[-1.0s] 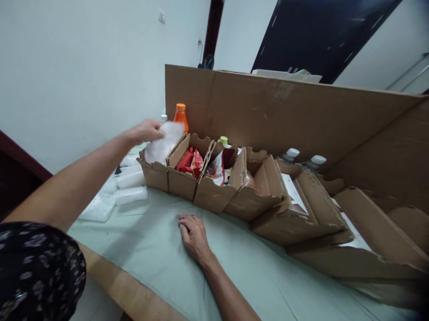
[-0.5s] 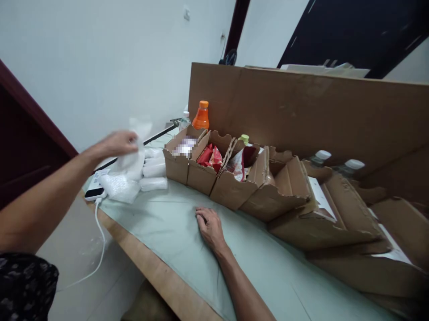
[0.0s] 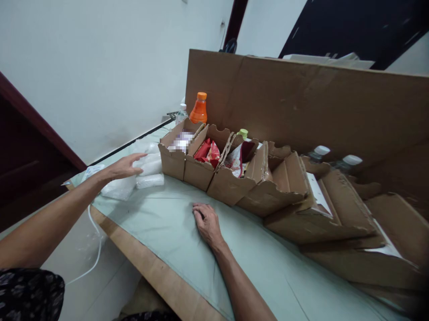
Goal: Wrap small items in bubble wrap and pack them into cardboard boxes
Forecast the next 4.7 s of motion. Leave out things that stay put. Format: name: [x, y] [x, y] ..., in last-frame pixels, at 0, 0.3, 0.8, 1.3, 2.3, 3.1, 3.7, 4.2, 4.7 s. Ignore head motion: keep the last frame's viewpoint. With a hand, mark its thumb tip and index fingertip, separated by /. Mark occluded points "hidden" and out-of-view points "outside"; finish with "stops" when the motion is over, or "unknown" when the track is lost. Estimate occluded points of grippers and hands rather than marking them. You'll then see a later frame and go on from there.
bubble wrap sheet: [125, 178] [136, 185] stops
left hand: [143, 168]/[147, 155] [183, 208]/[188, 200] [228, 257]/[232, 250] [210, 229]/[215, 228] [212, 230]/[217, 229] [213, 230]/[216, 228] [213, 231]/[215, 228] [213, 229]/[216, 227] [210, 275]/[217, 252]
right hand: [196, 211]/[190, 212] [189, 217]/[184, 215] outside [295, 236]/[290, 216] [328, 232]/[321, 223] [391, 274]/[370, 262] outside outside [255, 296]/[250, 270]

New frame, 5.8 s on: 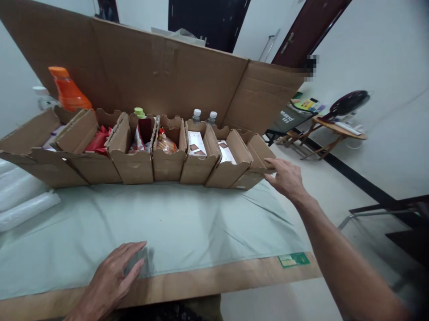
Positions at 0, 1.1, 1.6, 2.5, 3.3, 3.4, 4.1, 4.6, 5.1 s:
long bubble wrap strip: [46, 201] [46, 201] [46, 201] [46, 201] [46, 201] [46, 201] [53, 203] [120, 235] [128, 249]
cardboard box with red and pink snack packets: [257, 163] [258, 189] [237, 208] [213, 191] [218, 183] stops
left hand: [143, 259]/[148, 245] [157, 256]/[160, 243] [184, 248]/[188, 227] [185, 209]/[182, 207] [148, 290]/[163, 271] [123, 279]/[137, 261] [25, 279]/[45, 266] [44, 262]/[85, 241] [113, 245]/[109, 226]
right hand: [265, 172]/[262, 161] [266, 200]/[263, 203] [303, 179]/[297, 171] [242, 214]/[238, 203] [175, 284]/[162, 279] unknown

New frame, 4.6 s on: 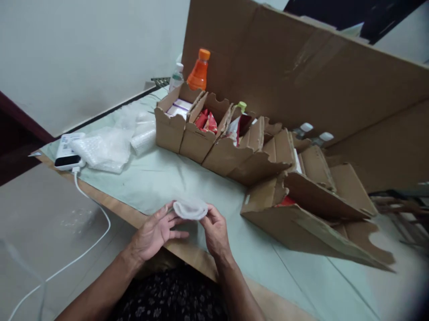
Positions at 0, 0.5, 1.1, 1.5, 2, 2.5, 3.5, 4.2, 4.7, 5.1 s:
long bubble wrap strip: [190, 210] [199, 226] [209, 225] [225, 237] [236, 244] [236, 244] [246, 250] [220, 245] [223, 229] [215, 218]
cardboard box with red and pink snack packets: [312, 218] [312, 218] [312, 218] [312, 218] [301, 223] [294, 214] [305, 215] stops
left hand: [167, 205]/[179, 202] [208, 222]/[198, 201] [187, 206]/[180, 201] [193, 209]/[185, 200] [263, 231]/[258, 204] [258, 225]/[252, 207] [212, 223]/[214, 213] [213, 187]/[218, 175] [208, 257]/[212, 222] [200, 227]/[202, 203]
right hand: [196, 211]/[193, 206] [220, 266]/[219, 223] [270, 245]/[258, 235] [300, 276]/[294, 274] [317, 258]/[322, 246] [304, 243]/[306, 241] [303, 280]/[300, 268] [226, 300]/[229, 264] [248, 257]/[232, 237] [225, 258]/[221, 240]

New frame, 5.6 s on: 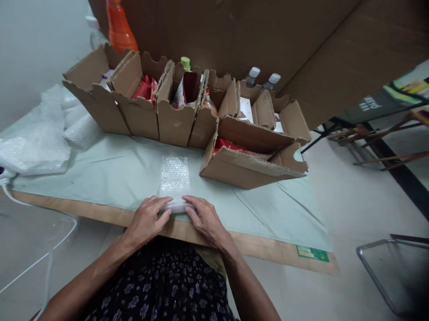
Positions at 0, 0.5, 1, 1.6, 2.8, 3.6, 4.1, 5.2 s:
long bubble wrap strip: [175, 189] [176, 191] [180, 182] [190, 200] [227, 154] [196, 168] stops
cardboard box with red and pink snack packets: [251, 158] [251, 158] [251, 158] [251, 158] [254, 164] [241, 163] [196, 161] [206, 172]
left hand: [168, 209]/[174, 200] [169, 207]/[172, 195] [164, 195]/[159, 183] [190, 206]/[191, 201] [217, 177]/[227, 173] [223, 174]/[213, 151] [183, 178]/[174, 162] [176, 188]/[169, 170]
right hand: [188, 207]/[180, 199] [183, 206]/[176, 198] [184, 198]/[180, 188] [199, 213]/[196, 197] [224, 160]/[216, 159] [269, 183]/[272, 175] unknown

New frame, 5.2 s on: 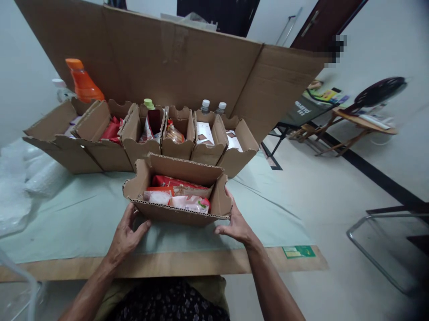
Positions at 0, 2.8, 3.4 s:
cardboard box with red and pink snack packets: [180, 193] [227, 155] [271, 196]
left hand: [150, 217]/[143, 200] [181, 198]/[172, 174] [259, 279]/[276, 253]
right hand: [213, 231]/[221, 184] [262, 183]/[253, 157] [294, 201]/[299, 188]

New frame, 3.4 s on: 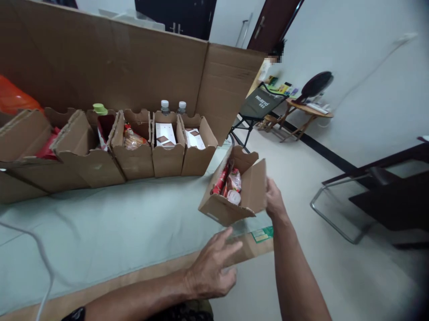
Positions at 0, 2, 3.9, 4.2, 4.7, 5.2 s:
bubble wrap sheet: hidden hidden hidden outside [85, 268] [134, 236]
cardboard box with red and pink snack packets: [235, 187] [214, 145] stops
cardboard box with white carton: [198, 144] [232, 221] [137, 179] stops
left hand: [226, 271]/[239, 242] [188, 222]/[180, 190] unknown
right hand: [251, 188]/[256, 175] [271, 256]/[281, 232] [133, 257]/[130, 253] [98, 266]/[100, 247] [120, 253]/[130, 233] [177, 217]/[183, 206]

